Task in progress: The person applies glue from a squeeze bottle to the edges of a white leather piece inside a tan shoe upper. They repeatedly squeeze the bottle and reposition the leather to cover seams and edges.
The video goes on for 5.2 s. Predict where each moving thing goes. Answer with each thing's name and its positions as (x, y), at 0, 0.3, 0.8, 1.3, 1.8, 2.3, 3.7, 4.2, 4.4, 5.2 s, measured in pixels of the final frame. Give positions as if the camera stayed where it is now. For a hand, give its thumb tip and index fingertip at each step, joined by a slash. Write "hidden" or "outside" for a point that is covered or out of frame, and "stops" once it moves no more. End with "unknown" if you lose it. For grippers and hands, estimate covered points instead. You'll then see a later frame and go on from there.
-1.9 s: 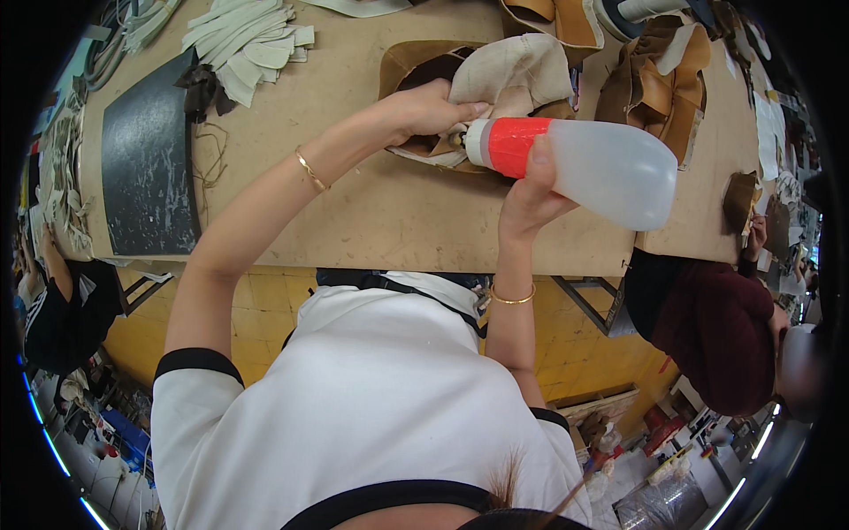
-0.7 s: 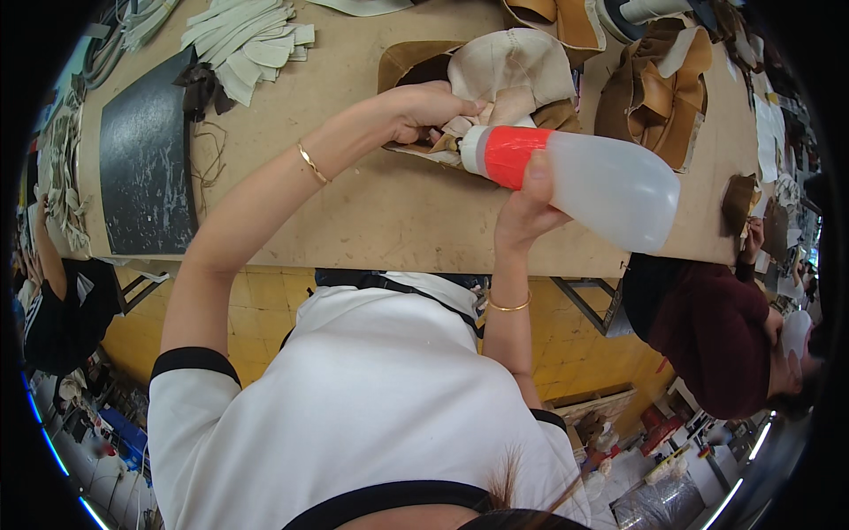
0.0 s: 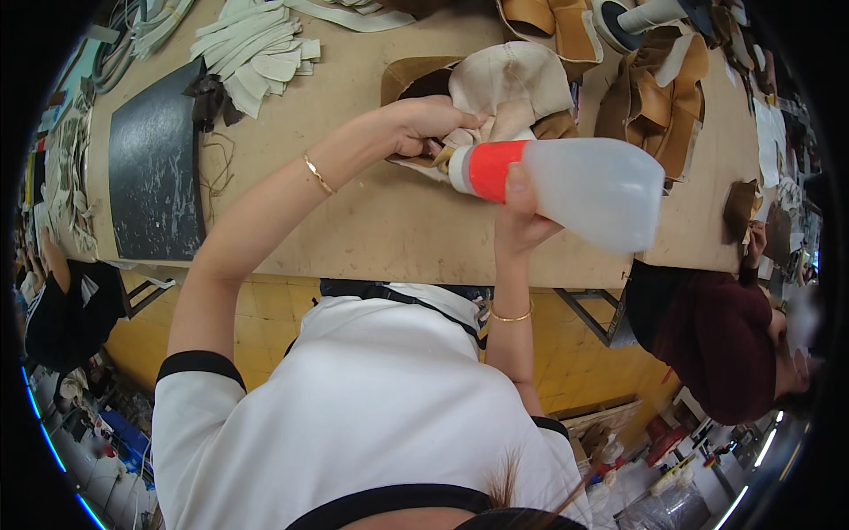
translucent glue bottle with red band: (560, 182) (547, 179) (590, 179) (552, 168) (563, 166) (508, 156) (520, 217) (540, 217) (523, 231) (564, 231)
tan shoe upper with white leather piece: (486, 109) (486, 111) (467, 130) (457, 115) (424, 136) (423, 127) (436, 163) (429, 162) (430, 161) (430, 172)
left hand: (485, 120)/(479, 136) (487, 121)/(479, 138) (456, 129)/(421, 112) (438, 93)/(426, 116) (435, 106)/(411, 113) (422, 96)/(411, 111) (435, 127)/(429, 148) (433, 126)/(425, 145) (434, 122)/(433, 146) (424, 142)/(440, 156)
right hand: (505, 164)/(538, 153) (495, 167)/(522, 152) (574, 167)/(582, 162) (521, 159)/(536, 149) (502, 146)/(535, 131) (438, 158)/(460, 142) (443, 216)/(476, 180) (458, 200)/(489, 173) (453, 212)/(487, 172) (491, 198)/(536, 174)

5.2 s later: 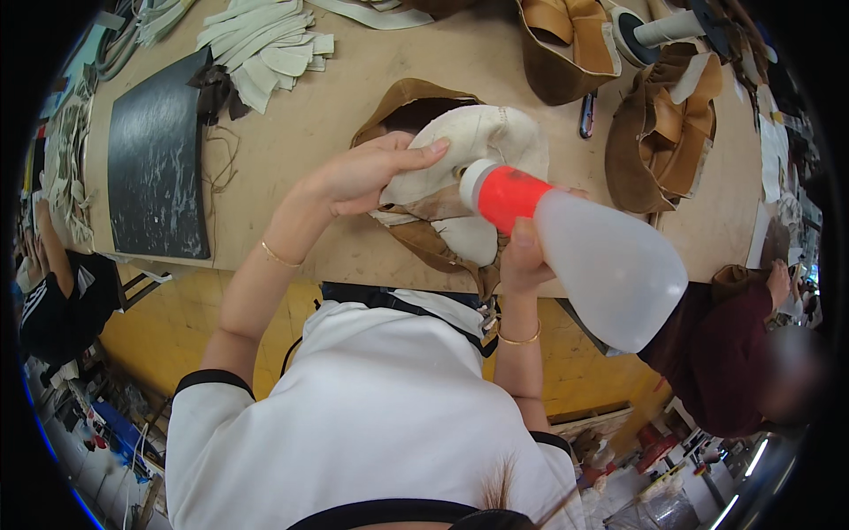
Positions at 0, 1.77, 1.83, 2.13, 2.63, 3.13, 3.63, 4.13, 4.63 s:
translucent glue bottle with red band: (577, 245) (599, 201) (598, 202) (600, 196) (580, 206) (589, 230) (639, 230) (626, 226) (628, 230)
left hand: (439, 147)/(454, 162) (467, 138)/(469, 150) (463, 132)/(465, 144) (453, 119)/(461, 134) (445, 106)/(457, 122) (454, 104)/(467, 120) (474, 334)/(516, 303) outside/(500, 522) (394, 166)/(375, 153)
right hand: (506, 209)/(552, 187) (533, 175)/(559, 162) (530, 172)/(557, 162) (533, 169)/(559, 158) (515, 191)/(542, 178) (516, 198)/(551, 186) (625, 214)/(632, 202) (625, 219)/(610, 192) (628, 225)/(608, 192)

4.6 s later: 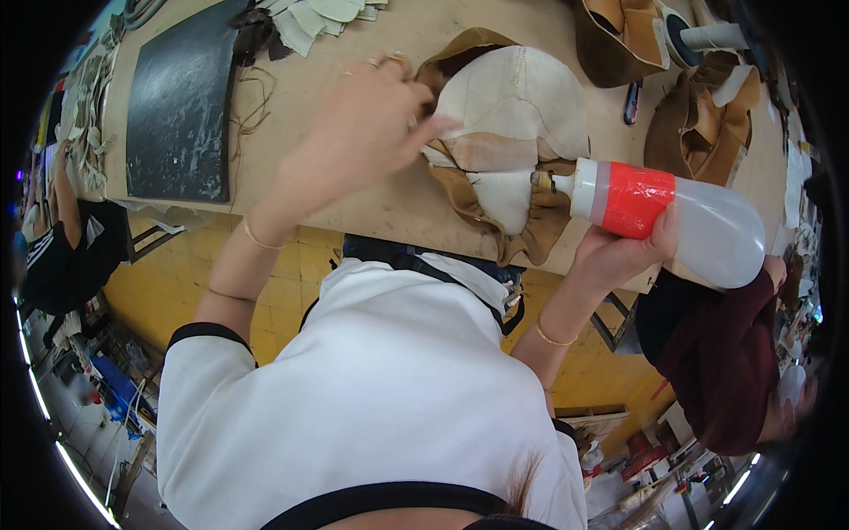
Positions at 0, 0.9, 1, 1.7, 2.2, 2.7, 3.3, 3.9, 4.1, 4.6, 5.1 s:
translucent glue bottle with red band: (670, 215) (611, 203) (608, 201) (606, 203) (570, 181) (616, 181) (596, 182) (613, 179) (615, 175) (613, 171) (636, 179)
tan shoe upper with white leather piece: (501, 139) (506, 121) (506, 122) (501, 113) (501, 105) (505, 101) (506, 106) (506, 107) (504, 104) (498, 110) (498, 116)
left hand: (444, 117)/(424, 102) (512, 113)/(482, 125) (513, 111)/(485, 124) (481, 116)/(483, 105) (483, 111)/(479, 108) (492, 108)/(489, 130) (491, 111)/(490, 134) (491, 113)/(495, 137) (485, 108)/(496, 134) (470, 105)/(483, 136) (489, 109)/(492, 136)
right hand: (672, 208)/(652, 176) (546, 178)/(589, 157) (538, 173)/(584, 154) (537, 182)/(582, 157) (500, 166)/(545, 145) (559, 147)/(594, 138) (537, 162)/(573, 147) (554, 153)/(584, 142) (561, 145)/(591, 136) (556, 145)/(591, 135) (589, 151)/(614, 143)

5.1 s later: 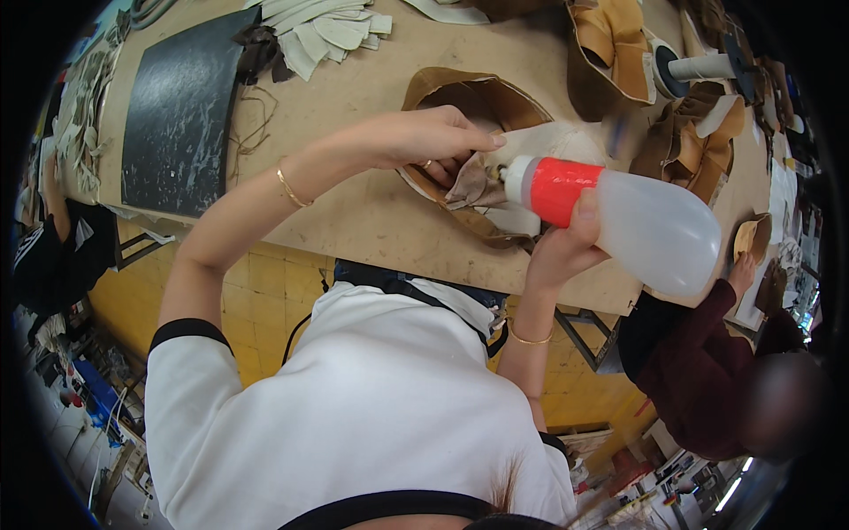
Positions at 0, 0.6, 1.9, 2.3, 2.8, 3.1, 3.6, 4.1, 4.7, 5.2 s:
translucent glue bottle with red band: (617, 213) (588, 216) (611, 244) (633, 257) (601, 267) (617, 259) (605, 280) (612, 283) (629, 276) (583, 319)
left hand: (482, 144)/(482, 169) (502, 149)/(497, 161) (491, 187)/(511, 169) (485, 188)/(504, 162) (461, 195)/(480, 162) (460, 200)/(475, 170) (474, 199)/(496, 172) (473, 206)/(496, 184) (475, 213)/(507, 176) (500, 193)/(516, 163)
right hand: (574, 188)/(598, 179) (548, 200)/(577, 186) (557, 209)/(596, 199) (558, 221)/(611, 208) (523, 224)/(566, 197) (541, 219)/(579, 194) (528, 227)/(561, 218) (563, 250)/(596, 215) (589, 258)/(619, 213) (532, 277)/(590, 239)

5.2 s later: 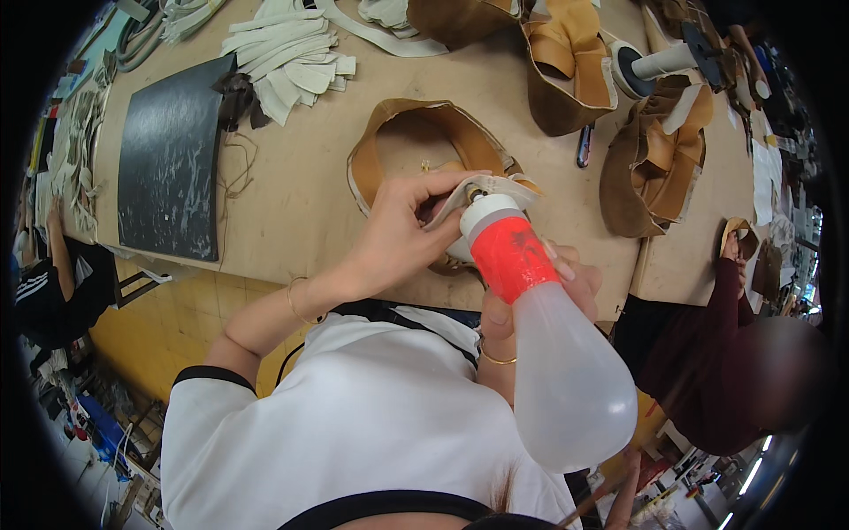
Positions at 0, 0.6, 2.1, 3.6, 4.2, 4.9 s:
translucent glue bottle with red band: (550, 331) (598, 306) (607, 287) (583, 231) (593, 238) (587, 241)
left hand: (466, 219)/(480, 188) (462, 224)/(487, 177) (466, 229)/(484, 192) (427, 225)/(450, 170) (459, 196)/(470, 167) (455, 224)/(488, 174)
right hand: (495, 296)/(553, 253) (575, 285)/(568, 252) (576, 277)/(569, 236) (535, 207)/(551, 191) (552, 211)/(567, 196) (539, 218)/(558, 199)

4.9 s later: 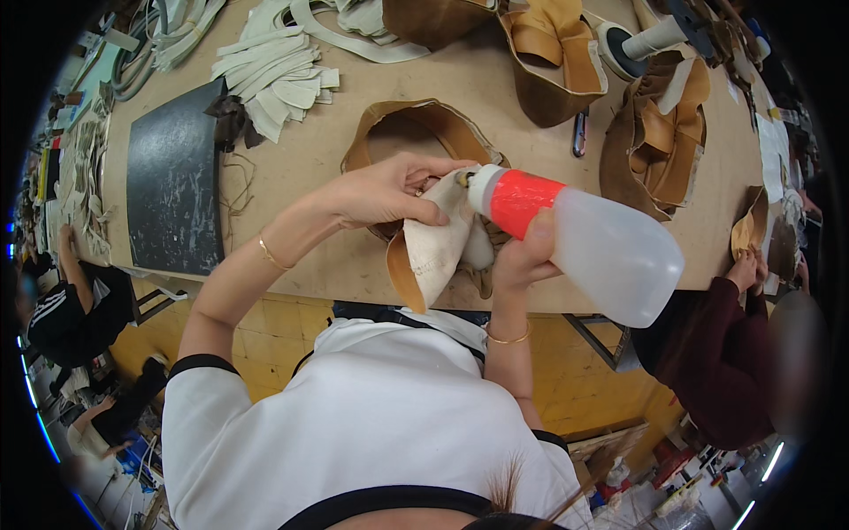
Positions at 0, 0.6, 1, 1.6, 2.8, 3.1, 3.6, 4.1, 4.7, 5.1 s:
translucent glue bottle with red band: (584, 233) (596, 242) (588, 242) (583, 236) (616, 273) (577, 225) (595, 229) (605, 227) (583, 217) (589, 219)
left hand: (446, 226)/(479, 173) (435, 232)/(448, 176) (433, 241)/(465, 171) (435, 242)/(470, 175) (475, 209)/(480, 171) (470, 206)/(486, 183) (468, 201)/(487, 179) (463, 190)/(481, 178) stops
right hand: (531, 213)/(551, 192) (570, 227)/(568, 210) (559, 228)/(561, 208) (542, 206)/(555, 192) (601, 258)/(613, 242) (545, 202)/(561, 192) (558, 203)/(572, 194) (570, 201)/(580, 192) (553, 189)/(567, 185) (555, 190)/(572, 186)

